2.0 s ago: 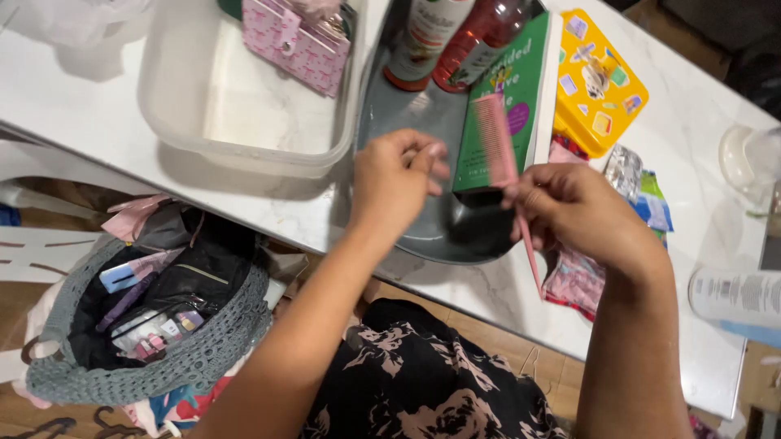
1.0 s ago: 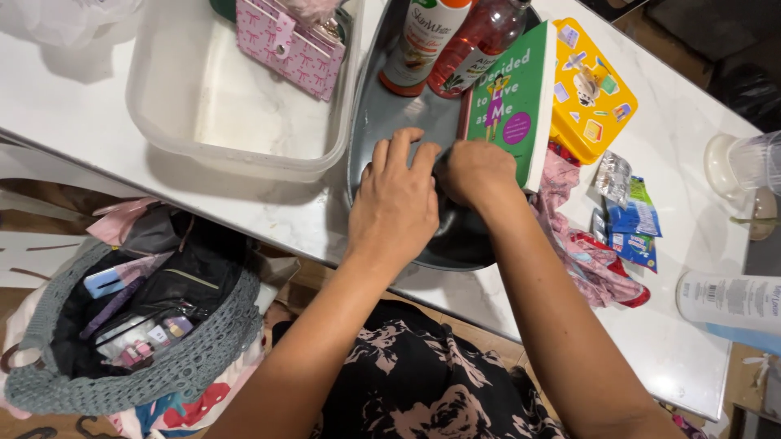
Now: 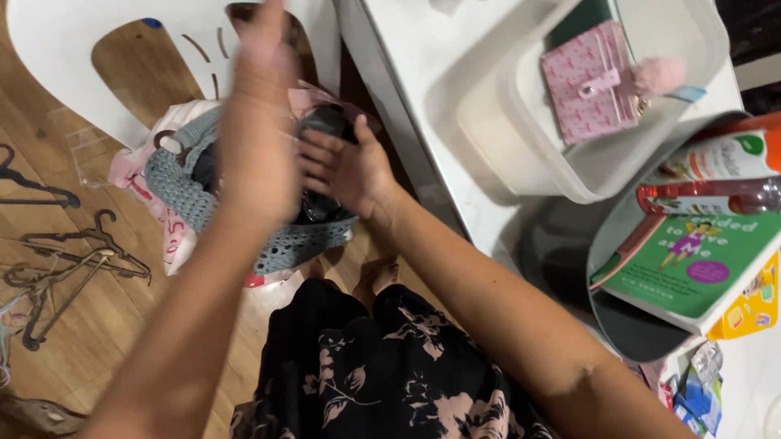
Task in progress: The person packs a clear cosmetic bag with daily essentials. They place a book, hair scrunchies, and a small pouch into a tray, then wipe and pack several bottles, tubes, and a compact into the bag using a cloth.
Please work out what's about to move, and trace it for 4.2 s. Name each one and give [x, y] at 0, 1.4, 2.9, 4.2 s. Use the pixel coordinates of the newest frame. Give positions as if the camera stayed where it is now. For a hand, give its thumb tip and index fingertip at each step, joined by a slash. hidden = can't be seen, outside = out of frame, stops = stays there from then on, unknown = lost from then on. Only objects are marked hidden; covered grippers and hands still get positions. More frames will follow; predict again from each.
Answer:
purple ruched headband: hidden [416, 90] [672, 267] [745, 280]
left hand: [278, 71]/[275, 9] [410, 20]/[411, 7] [649, 247]/[628, 236] [697, 238]/[690, 229]
right hand: [352, 114]/[310, 125] [463, 77]/[429, 88] [721, 270]/[732, 260] [754, 294]/outside

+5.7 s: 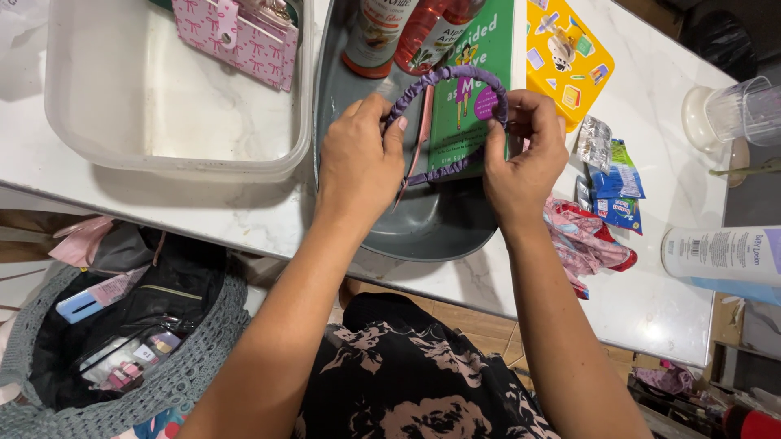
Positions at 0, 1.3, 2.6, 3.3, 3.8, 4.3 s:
purple ruched headband: [449, 122] [440, 103] outside [335, 63] stops
clear cosmetic bag with black zipper: [129, 359] [129, 359] [129, 359] [129, 359] [129, 359] [102, 359]
left hand: [400, 119]/[388, 118] [420, 131]/[396, 117] [347, 35]/[314, 2] [277, 103]/[251, 85] outside [54, 369]/[49, 367]
right hand: [494, 121]/[508, 102] [482, 127]/[504, 74] [469, 127]/[477, 104] [369, 126]/[372, 99] [16, 303]/outside [153, 355]/[127, 327]

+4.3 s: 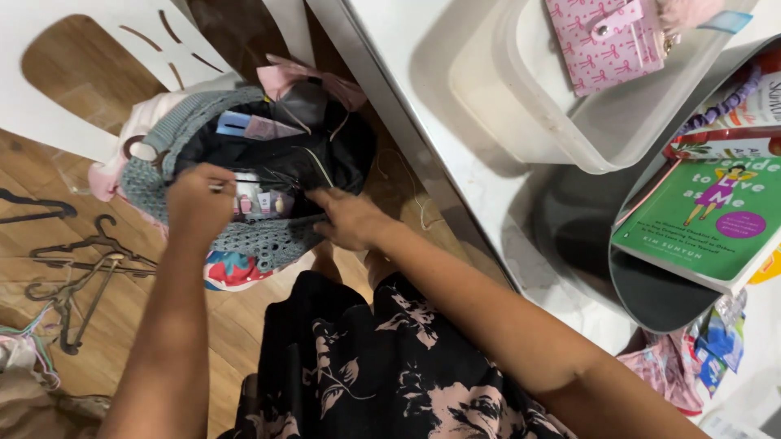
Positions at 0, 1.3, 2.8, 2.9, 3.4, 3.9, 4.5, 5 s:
clear cosmetic bag with black zipper: [264, 199] [423, 139] outside [754, 394] [646, 356] [653, 361] [658, 353] [724, 410]
left hand: [232, 181]/[228, 176] [463, 130]/[443, 129] outside/[759, 405] outside/[756, 432] [594, 411]/[610, 370] [610, 414]/[612, 360] [577, 385]/[586, 338] outside
right hand: [318, 230]/[309, 190] [414, 215]/[456, 119] outside outside [750, 353]/[727, 335] [760, 357]/[738, 341] [755, 353]/[752, 350] outside

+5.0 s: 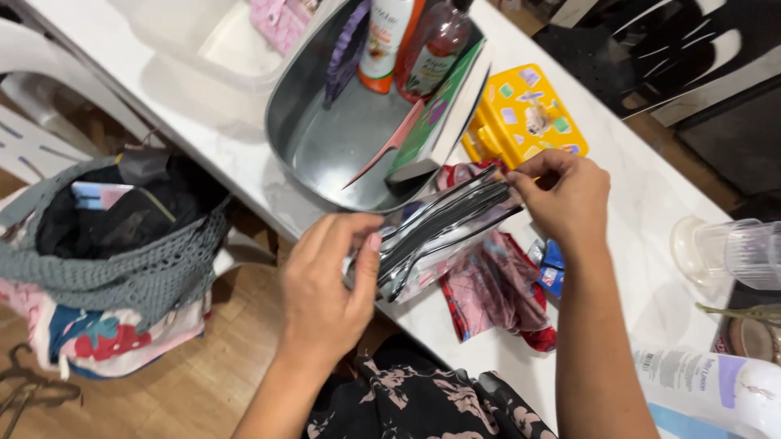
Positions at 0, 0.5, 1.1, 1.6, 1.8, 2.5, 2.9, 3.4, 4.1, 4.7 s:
clear cosmetic bag with black zipper: [439, 232] [460, 218] [451, 210] [446, 216] [456, 208] [449, 245] [464, 251] [472, 255] [458, 251] [458, 251]
white and blue plastic-wrapped pack: hidden hidden hidden [452, 203] [452, 203] [452, 203] [452, 203] [526, 206] [405, 117] [316, 131]
left hand: [377, 233]/[376, 221] [405, 223]/[417, 204] [443, 217]/[420, 195] [430, 196]/[426, 182] [437, 192]/[434, 168] [378, 203]/[371, 202] [414, 245]/[432, 228] [450, 230]/[437, 189] [405, 128]/[363, 91] [294, 130]/[285, 103]
right hand: [514, 179]/[522, 178] [418, 265]/[416, 253] [423, 247]/[445, 255] [364, 307]/[373, 304] [379, 305]/[384, 289] [486, 325]/[508, 314] [506, 254]/[509, 244] [548, 207]/[567, 199] [490, 234]/[500, 217] [573, 196]/[591, 186]

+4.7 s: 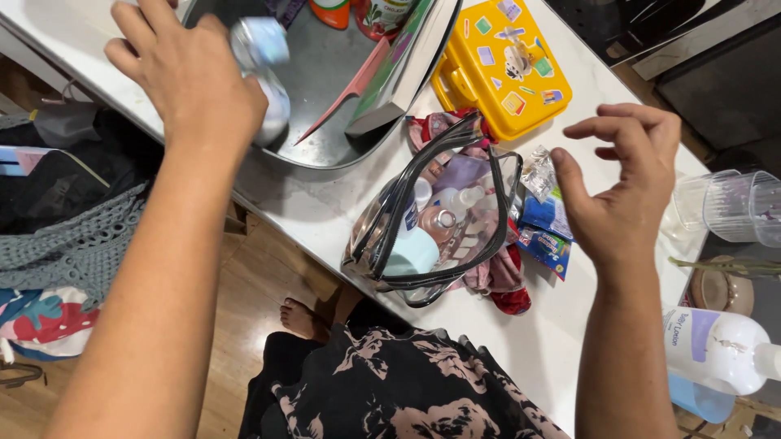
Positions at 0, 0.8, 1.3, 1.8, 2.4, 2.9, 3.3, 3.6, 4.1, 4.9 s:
clear cosmetic bag with black zipper: [433, 219] [434, 234] [376, 252] stops
small jar with blue lid: [414, 205] [453, 185] [479, 172] [434, 114] [492, 109] [552, 103] [605, 98] [716, 86] hidden hidden
pink and red printed cloth: [498, 266] [498, 266] [498, 266] [616, 160] [560, 181] [476, 169] [647, 169] [640, 155] [550, 181] [530, 130]
left hand: [235, 82]/[221, 47] [439, 123]/[440, 105] [468, 147]/[471, 134] [392, 78]/[438, 93] [525, 112]/[531, 122] [433, 82]/[423, 41] [611, 278]/[531, 103] [474, 209]/[445, 191] [572, 152]/[488, 51] [457, 85]/[474, 63]
right hand: [557, 152]/[577, 140] [412, 217]/[439, 153] [559, 161]/[553, 176] [718, 129]/[662, 114] [613, 42]/[566, 75] [495, 108]/[493, 47] [685, 75]/[649, 50] [750, 88]/[683, 56] [603, 126]/[520, 78] [581, 96]/[571, 67]

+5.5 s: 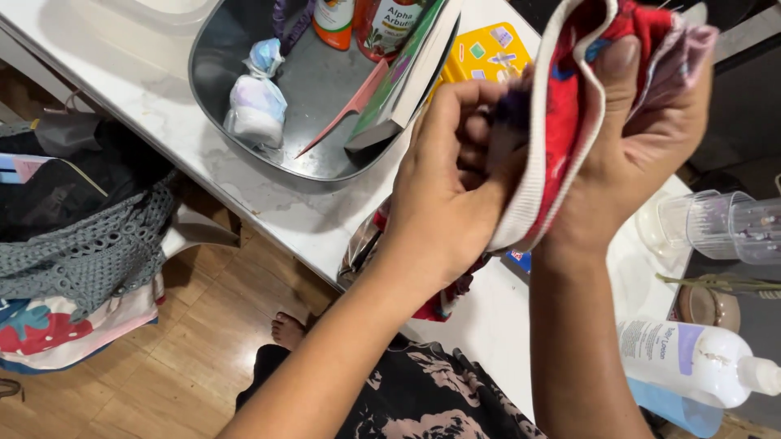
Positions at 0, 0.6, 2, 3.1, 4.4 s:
small jar with blue lid: [510, 124] [460, 80] [321, 84] hidden [362, 15]
pink and red printed cloth: [586, 110] [471, 167] [503, 160] [503, 198] [508, 255]
small pink glass perfume bottle: [443, 235] [443, 235] [443, 235] [443, 235] [486, 168]
left hand: [524, 145]/[502, 105] [428, 91]/[448, 93] [336, 101]/[305, 66] [358, 60]/[363, 18] [485, 148]/[459, 136]
right hand: [623, 60]/[609, 58] [495, 132]/[518, 67] [499, 146]/[490, 137] [486, 198]/[481, 168] [476, 212]/[484, 198]

